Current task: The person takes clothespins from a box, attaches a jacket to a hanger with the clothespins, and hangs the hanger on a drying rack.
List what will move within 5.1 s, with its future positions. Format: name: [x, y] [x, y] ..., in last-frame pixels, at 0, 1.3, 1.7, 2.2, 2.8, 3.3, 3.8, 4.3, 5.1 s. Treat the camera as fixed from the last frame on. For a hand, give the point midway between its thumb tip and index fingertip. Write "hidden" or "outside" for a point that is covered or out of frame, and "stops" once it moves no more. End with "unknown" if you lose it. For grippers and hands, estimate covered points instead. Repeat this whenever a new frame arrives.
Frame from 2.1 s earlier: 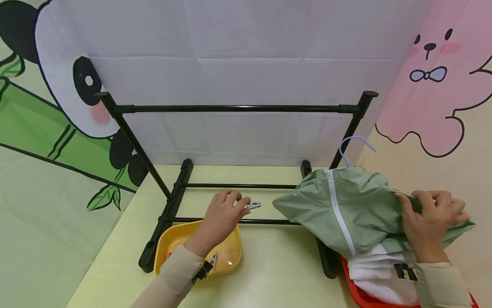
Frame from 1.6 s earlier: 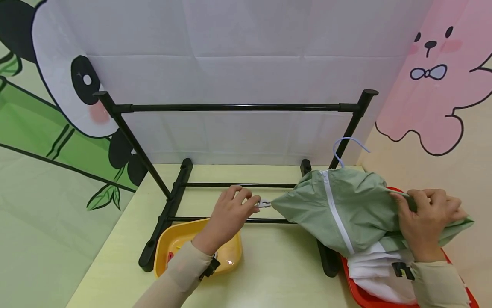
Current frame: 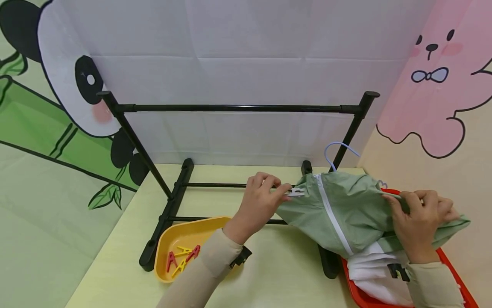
gray clothespin: [296, 192] [321, 188] [328, 189] [336, 190] [340, 189] [344, 187] stops
left hand: [283, 194] [307, 189] [314, 190] [323, 191] [326, 189] [329, 186] [327, 184] [329, 185] [333, 183]
right hand: [387, 196] [382, 196] [380, 196] [380, 197] [378, 196] stops

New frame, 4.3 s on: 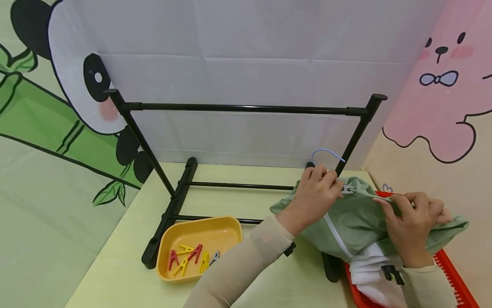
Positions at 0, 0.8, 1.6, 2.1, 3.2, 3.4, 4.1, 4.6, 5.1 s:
gray clothespin: [347, 190] [349, 189] [351, 188] [354, 186] [355, 185] stops
left hand: [334, 187] [338, 185] [331, 191] [327, 190] [295, 188] [291, 189] [269, 190] [250, 187] [235, 187]
right hand: [379, 201] [380, 200] [385, 200] [388, 200] [390, 200] stops

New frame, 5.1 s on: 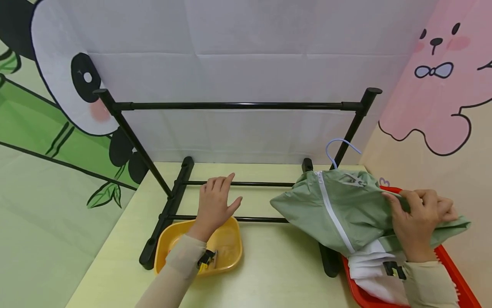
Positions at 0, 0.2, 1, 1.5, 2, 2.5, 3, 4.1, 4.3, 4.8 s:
left hand: [231, 186] [228, 189] [217, 195] [211, 201] [212, 212] [210, 226] [210, 235] [209, 251] [208, 252] [206, 256]

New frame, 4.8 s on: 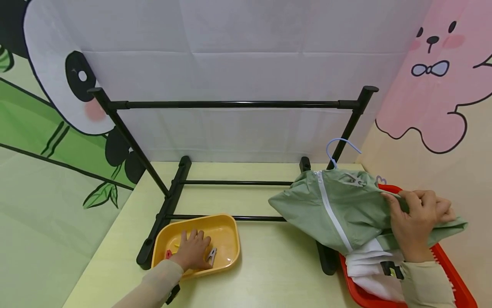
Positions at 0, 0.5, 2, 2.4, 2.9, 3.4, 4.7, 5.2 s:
gray clothespin: [212, 256] [212, 250] [211, 237] [214, 231] [214, 226] [216, 221] [220, 214] [222, 212]
left hand: [204, 255] [202, 250] [201, 239] [204, 233] [204, 228] [204, 224] [208, 218] [209, 215]

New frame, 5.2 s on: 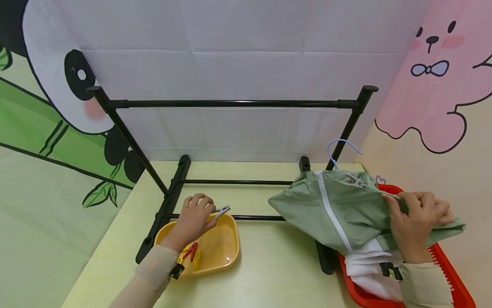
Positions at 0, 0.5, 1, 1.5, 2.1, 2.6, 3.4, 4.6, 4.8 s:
gray clothespin: [221, 211] [224, 210] [227, 209] [232, 208] [236, 208] [241, 206] [247, 203] [261, 200] [263, 199]
left hand: [209, 215] [211, 213] [215, 212] [219, 212] [224, 211] [228, 209] [233, 206] [247, 203] [250, 202]

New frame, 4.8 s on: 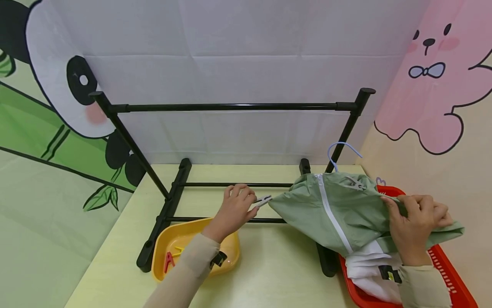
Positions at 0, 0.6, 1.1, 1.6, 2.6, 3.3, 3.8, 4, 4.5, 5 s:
gray clothespin: [263, 201] [268, 201] [272, 199] [276, 198] [279, 197] [282, 198] [281, 198] [281, 197] stops
left hand: [250, 204] [255, 203] [258, 202] [262, 201] [264, 200] [265, 197] [266, 196] [267, 196] [269, 196] [274, 198]

